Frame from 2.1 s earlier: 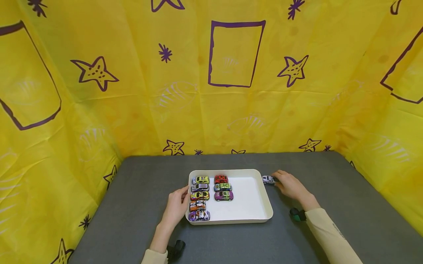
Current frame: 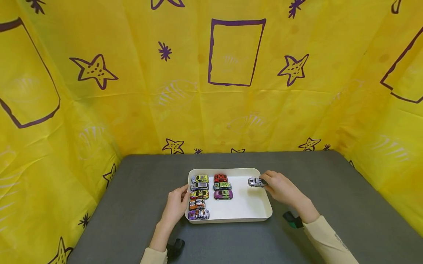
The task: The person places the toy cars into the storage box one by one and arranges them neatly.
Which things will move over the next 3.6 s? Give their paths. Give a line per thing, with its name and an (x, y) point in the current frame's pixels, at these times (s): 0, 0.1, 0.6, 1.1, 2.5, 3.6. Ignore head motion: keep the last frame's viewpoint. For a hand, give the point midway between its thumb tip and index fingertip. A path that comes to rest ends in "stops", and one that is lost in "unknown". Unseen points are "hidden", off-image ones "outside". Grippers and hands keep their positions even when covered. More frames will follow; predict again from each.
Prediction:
white and black toy car: (256, 183) (255, 183) (246, 186) (239, 190) (225, 202) hidden
right hand: (261, 185) (259, 186) (249, 189) (242, 194) (228, 205) unknown

